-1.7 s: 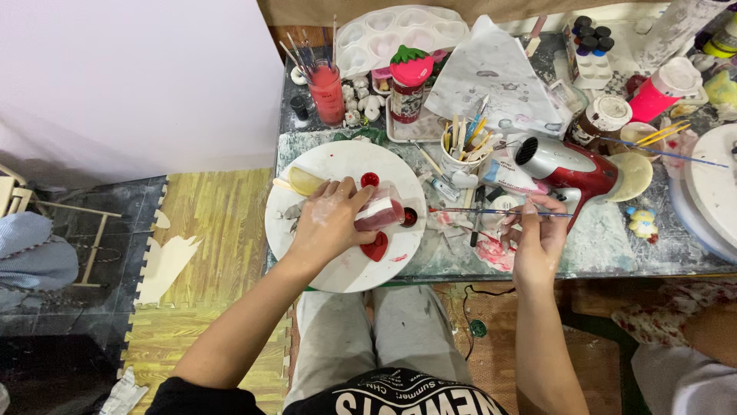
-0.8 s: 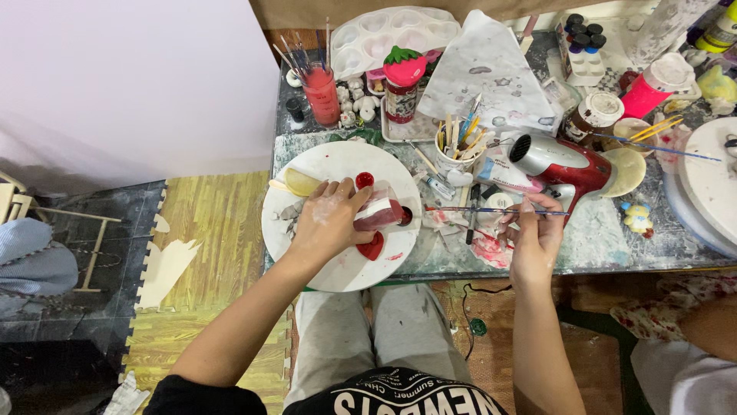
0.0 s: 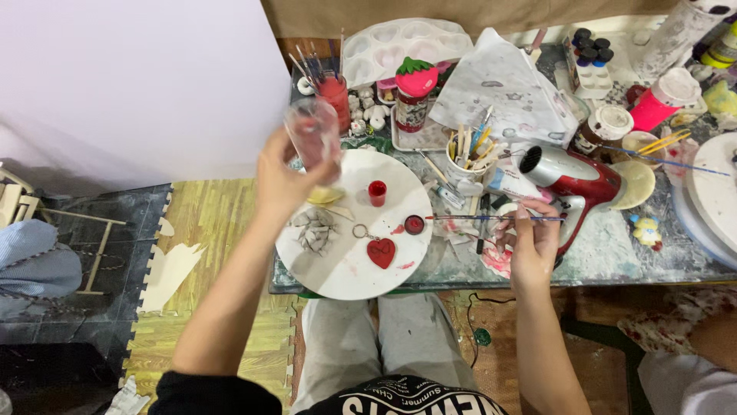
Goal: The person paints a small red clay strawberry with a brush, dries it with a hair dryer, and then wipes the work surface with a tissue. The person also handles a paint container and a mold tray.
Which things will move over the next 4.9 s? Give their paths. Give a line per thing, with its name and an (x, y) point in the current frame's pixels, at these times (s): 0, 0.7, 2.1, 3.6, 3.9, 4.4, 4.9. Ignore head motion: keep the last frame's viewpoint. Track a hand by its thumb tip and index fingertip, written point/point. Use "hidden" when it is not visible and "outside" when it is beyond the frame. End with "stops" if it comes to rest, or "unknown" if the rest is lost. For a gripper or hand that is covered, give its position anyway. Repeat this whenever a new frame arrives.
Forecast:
blue-handled paintbrush: (495, 218) (488, 209) (457, 224) (455, 224) (455, 224) (450, 221) (453, 216)
left hand: (338, 159)/(315, 121) (331, 139)/(312, 121) (410, 240)/(409, 196) stops
right hand: (520, 211)/(525, 205) (513, 204)/(517, 199) (466, 220)/(463, 220) (462, 215)/(459, 221) (464, 213)/(460, 221) (457, 214)/(455, 218) (461, 209)/(458, 216)

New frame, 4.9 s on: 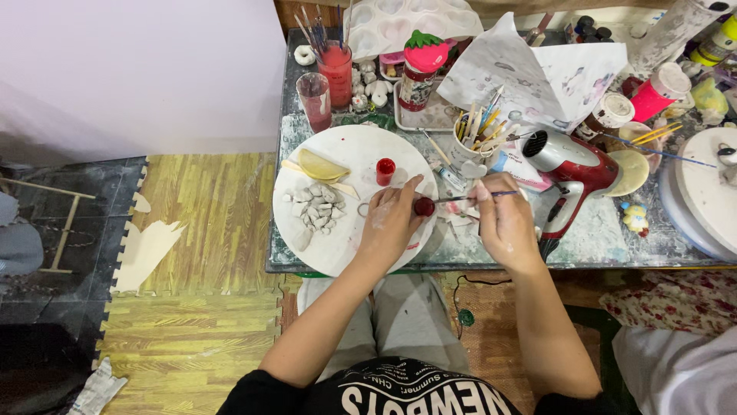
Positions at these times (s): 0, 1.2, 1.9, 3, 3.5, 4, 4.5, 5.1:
blue-handled paintbrush: (472, 196) (461, 193) (464, 199) (559, 194) (601, 230) (604, 239) (586, 236) (592, 243)
small round lid of red paint: (424, 206) (423, 207) (423, 208) (442, 206) (491, 224) hidden hidden hidden
left hand: (418, 221)/(419, 178) (423, 219)/(416, 179) (423, 219)/(416, 183) (442, 219)/(432, 177) (481, 234)/(485, 200) (469, 224)/(490, 199) (473, 225)/(491, 208) (481, 230)/(495, 208)
right hand: (481, 188)/(476, 196) (466, 188)/(465, 192) (467, 190)/(465, 200) (601, 191)/(585, 193) (642, 232)/(624, 235) (639, 243)/(621, 245) (620, 238)/(603, 242) (626, 243)/(609, 246)

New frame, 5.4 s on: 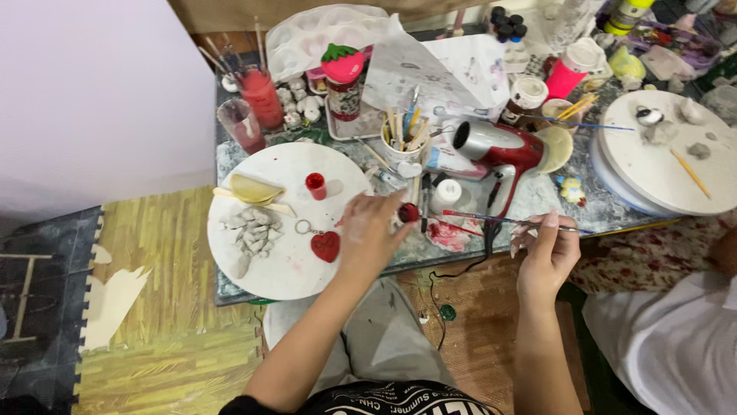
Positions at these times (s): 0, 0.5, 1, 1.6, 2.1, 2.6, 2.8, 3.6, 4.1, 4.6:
blue-handled paintbrush: (518, 222) (437, 207) (390, 214) (385, 199) (380, 191) (400, 176) (368, 181) (400, 180) (413, 230) (404, 225)
small round lid of red paint: (408, 212) (355, 216) (357, 217) (354, 218) (353, 215) (355, 223) stops
left hand: (416, 226)/(404, 190) (361, 231)/(349, 194) (361, 230)/(349, 197) (361, 230)/(346, 197) (360, 229)/(346, 197) (329, 217)/(300, 187) (329, 212)/(305, 174) (332, 207)/(309, 171) (329, 227)/(296, 188) (362, 235)/(352, 189)
right hand: (553, 218)/(537, 222) (457, 197)/(449, 206) (391, 213)/(386, 213) (389, 194)/(386, 193) (383, 187)/(385, 190) (415, 166)/(410, 171) (370, 176)/(370, 178) (433, 164)/(426, 174) (419, 222)/(413, 228) (414, 224)/(408, 222)

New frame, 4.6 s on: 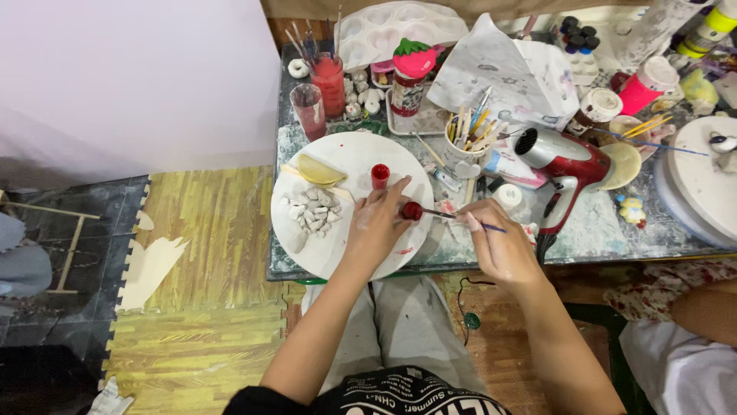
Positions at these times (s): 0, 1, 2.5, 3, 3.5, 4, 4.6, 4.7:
blue-handled paintbrush: (461, 219) (438, 190) (462, 215) (474, 199) (472, 189) (460, 213) (523, 237) (494, 234)
left hand: (411, 226)/(408, 179) (411, 226)/(402, 184) (409, 225)/(400, 193) (408, 225)/(398, 193) (409, 227)/(398, 195) (408, 226)/(399, 194) (410, 215)/(400, 183) (413, 215)/(399, 181)
right hand: (472, 219)/(465, 217) (443, 183)/(446, 184) (475, 216)/(468, 216) (493, 192)/(481, 195) (497, 167)/(491, 178) (484, 211)/(477, 210) (534, 234)/(525, 231) (504, 239)/(495, 235)

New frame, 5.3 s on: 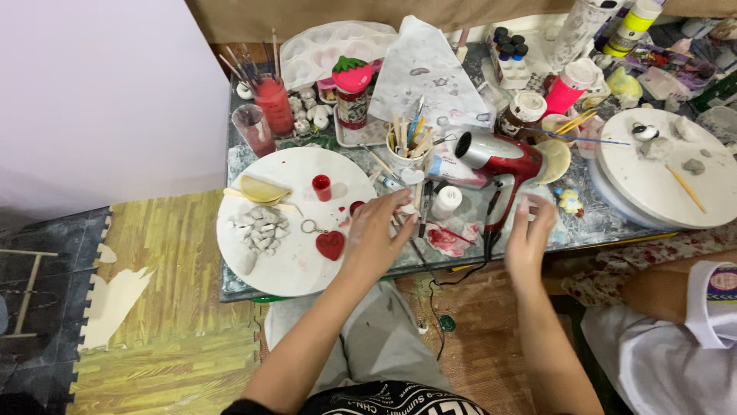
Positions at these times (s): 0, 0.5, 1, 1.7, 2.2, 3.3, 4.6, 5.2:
red and silver hair dryer: (501, 156) (522, 142) (546, 131) (546, 131) (538, 144) (471, 156) stops
white tissue: hidden hidden (449, 115) (462, 76) (528, 86) (322, 266) (403, 231) (371, 202)
left hand: (414, 220)/(407, 190) (461, 170)/(455, 159) (462, 139)/(463, 139) (473, 113)/(470, 101) (480, 62)/(471, 51) (344, 271)/(333, 240) (322, 281)/(306, 252) (344, 276)/(315, 235)
right hand: (506, 208)/(517, 197) (510, 191)/(539, 180) (531, 190)/(560, 175) (523, 186)/(554, 175) (507, 186)/(539, 169) (344, 237)/(330, 217) (424, 233)/(423, 224) (356, 272)/(362, 231)

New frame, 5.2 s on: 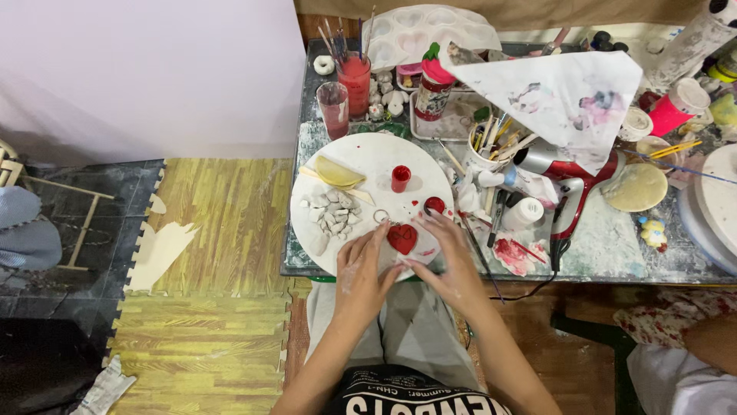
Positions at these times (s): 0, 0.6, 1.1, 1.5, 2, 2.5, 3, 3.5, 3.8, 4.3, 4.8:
blue-handled paintbrush: (480, 256) (480, 256) (480, 256) (480, 250) (499, 253) (507, 208) (466, 193) (474, 198) (471, 197) (479, 220) (455, 261)
red clay heart keychain: (402, 239) (405, 244) (403, 237) (403, 226) stops
left hand: (403, 268)/(382, 222) (370, 256)/(369, 228) (383, 222)/(419, 215) (386, 213)/(417, 203) (378, 215)/(407, 203) (379, 216)/(408, 203) (382, 215)/(412, 203) (379, 216)/(411, 204) (379, 216)/(410, 204) (375, 214)/(408, 201) (370, 210)/(409, 201)
right hand: (413, 265)/(428, 225) (402, 263)/(426, 237) (450, 248)/(476, 220) (489, 275)/(503, 266) (513, 276)/(513, 262) (541, 215)/(542, 209) (476, 194)/(480, 188) (479, 194)/(474, 196) (475, 195)/(470, 197) (511, 227)/(502, 225) (461, 265)/(458, 261)

